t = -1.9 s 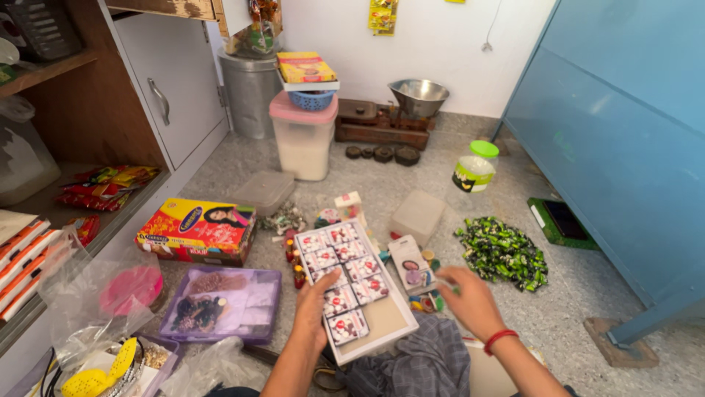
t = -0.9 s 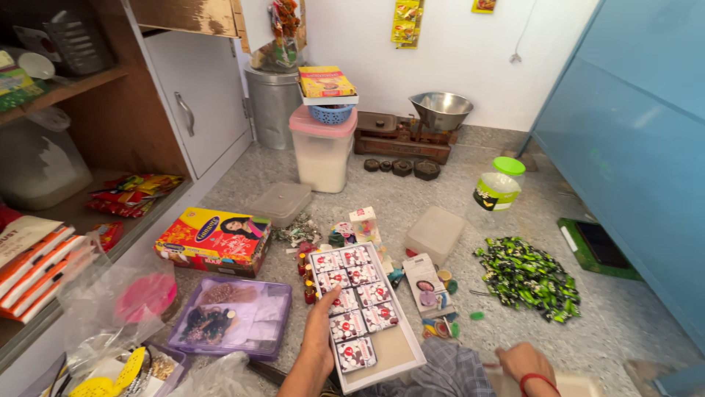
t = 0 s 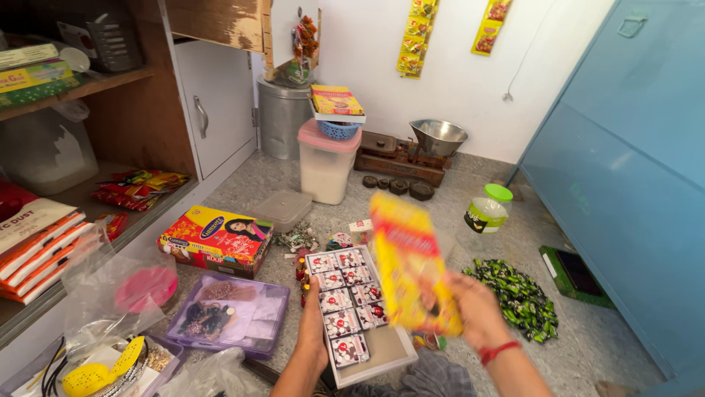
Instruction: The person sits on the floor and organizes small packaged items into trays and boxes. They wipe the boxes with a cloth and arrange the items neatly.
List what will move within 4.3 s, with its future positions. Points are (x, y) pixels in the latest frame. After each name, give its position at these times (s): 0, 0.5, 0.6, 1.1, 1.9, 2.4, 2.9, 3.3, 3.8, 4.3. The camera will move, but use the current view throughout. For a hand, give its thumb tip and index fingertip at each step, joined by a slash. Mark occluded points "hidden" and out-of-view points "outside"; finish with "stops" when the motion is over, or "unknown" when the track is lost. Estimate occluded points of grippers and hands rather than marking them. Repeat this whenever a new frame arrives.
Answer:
yellow Dulhan box lid: (413, 265) (342, 318) (345, 318) (350, 318) (343, 311) (339, 319) (326, 319) (294, 328) (319, 317) (342, 307)
grey checked cloth: (427, 378) (427, 378) (427, 378) (427, 378) (420, 384) (405, 329) (284, 302) (290, 290) (316, 321) (338, 350)
left hand: (315, 279)/(343, 281) (340, 287)/(357, 289) (342, 290)/(358, 292) (329, 287)/(343, 288) (311, 282)/(321, 281) (313, 285)/(326, 277) (296, 289)/(326, 269) (306, 281)/(337, 271) (290, 280)/(332, 273) (305, 274)/(339, 272)
right hand: (449, 278)/(443, 275) (398, 313)/(395, 310) (395, 314)/(393, 312) (418, 317)/(411, 324) (461, 333)/(455, 338) (444, 243)/(434, 232) (290, 309)/(308, 277) (310, 250)/(335, 233) (315, 321)/(328, 297) (337, 348)/(358, 330)

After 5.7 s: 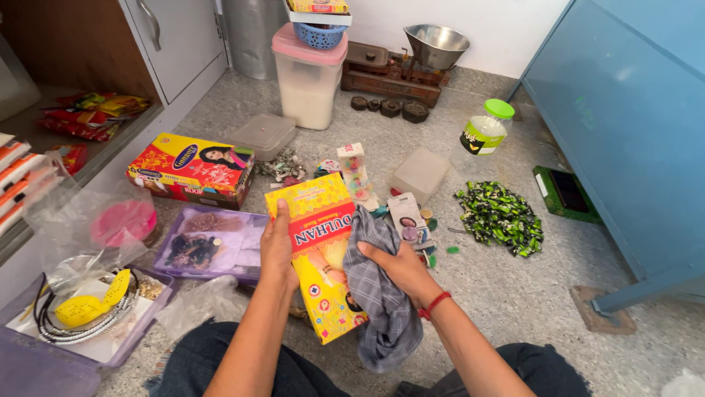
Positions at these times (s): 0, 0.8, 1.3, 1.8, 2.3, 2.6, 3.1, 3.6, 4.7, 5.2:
white cardboard tray of small packets: hidden (248, 219) (239, 224) (229, 230) hidden hidden hidden hidden hidden hidden
yellow Dulhan box lid: (323, 254) (251, 239) (260, 285) (242, 253) (286, 223) (353, 188) (316, 176) (346, 221) (206, 153) (194, 158)
grey checked cloth: (382, 292) (303, 312) (287, 287) (316, 313) (357, 281) (379, 269) (428, 285) (422, 309) stops
left hand: (280, 203)/(292, 202) (268, 233)/(279, 225) (224, 252)/(285, 198) (215, 235)/(244, 212) (232, 206)/(249, 197) (337, 221)/(344, 218) (314, 210)/(318, 205) (315, 237)/(320, 232) (179, 179)/(191, 179) (182, 172)/(198, 171)
right hand: (362, 248)/(360, 237) (281, 308)/(278, 260) (227, 272)/(275, 212) (270, 332)/(266, 241) (327, 263)/(334, 240) (384, 208)/(381, 209) (425, 220)/(455, 251) (404, 193)/(417, 172) (249, 170)/(246, 167) (229, 179)/(237, 168)

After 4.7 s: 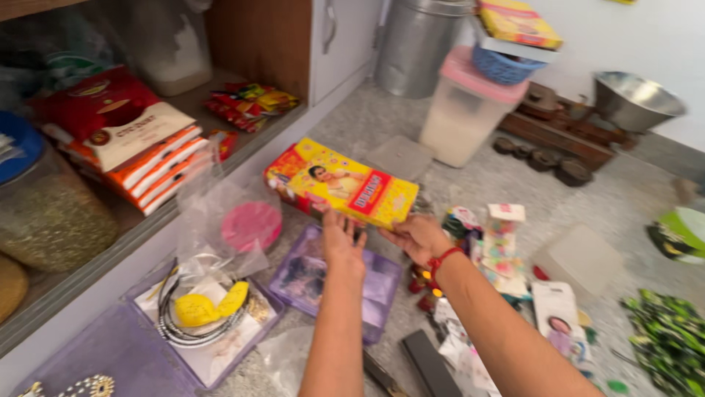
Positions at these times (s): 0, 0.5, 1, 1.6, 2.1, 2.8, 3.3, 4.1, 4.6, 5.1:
yellow Dulhan box lid: (350, 184) (335, 184) (334, 179) stops
left hand: (326, 211)/(331, 209) (328, 204)/(339, 202) (328, 204)/(340, 208) (356, 204)/(344, 207) (455, 269)/(461, 276) (481, 335)/(473, 336) (494, 345)/(487, 349) (492, 374)/(474, 355) (506, 358)/(489, 336) (500, 355)/(482, 335)
right hand: (395, 218)/(390, 212) (369, 221)/(377, 208) (366, 210)/(367, 208) (389, 221)/(387, 217) (471, 275)/(461, 281) outside outside outside (588, 323)/(588, 330) (576, 292)/(576, 304)

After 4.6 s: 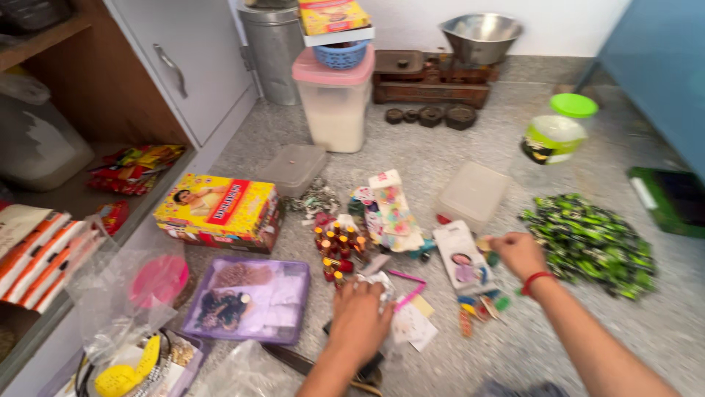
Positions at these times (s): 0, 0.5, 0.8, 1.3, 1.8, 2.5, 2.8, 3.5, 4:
grey checked cloth: (527, 390) (527, 390) (527, 390) (527, 390) (527, 390) outside (494, 376) (460, 378) (459, 365)
translucent plastic container: (473, 195) (473, 195) (483, 193) (486, 229) (458, 333) (376, 276) (376, 268) (441, 286) (422, 303)
left hand: (392, 304)/(379, 290) (396, 302)/(383, 290) (399, 304)/(388, 295) (398, 298)/(389, 292) (398, 315)/(391, 282) (341, 286)/(333, 285) (349, 298)/(339, 277) (394, 333)/(390, 289) (397, 356)/(394, 298)
right hand: (491, 242)/(496, 248) (489, 217)/(495, 228) (506, 212)/(504, 220) (526, 279)/(519, 272) (515, 365)/(500, 328) (501, 385)/(510, 370) (527, 313)/(514, 308) (380, 268)/(387, 219) (506, 241)/(523, 216)

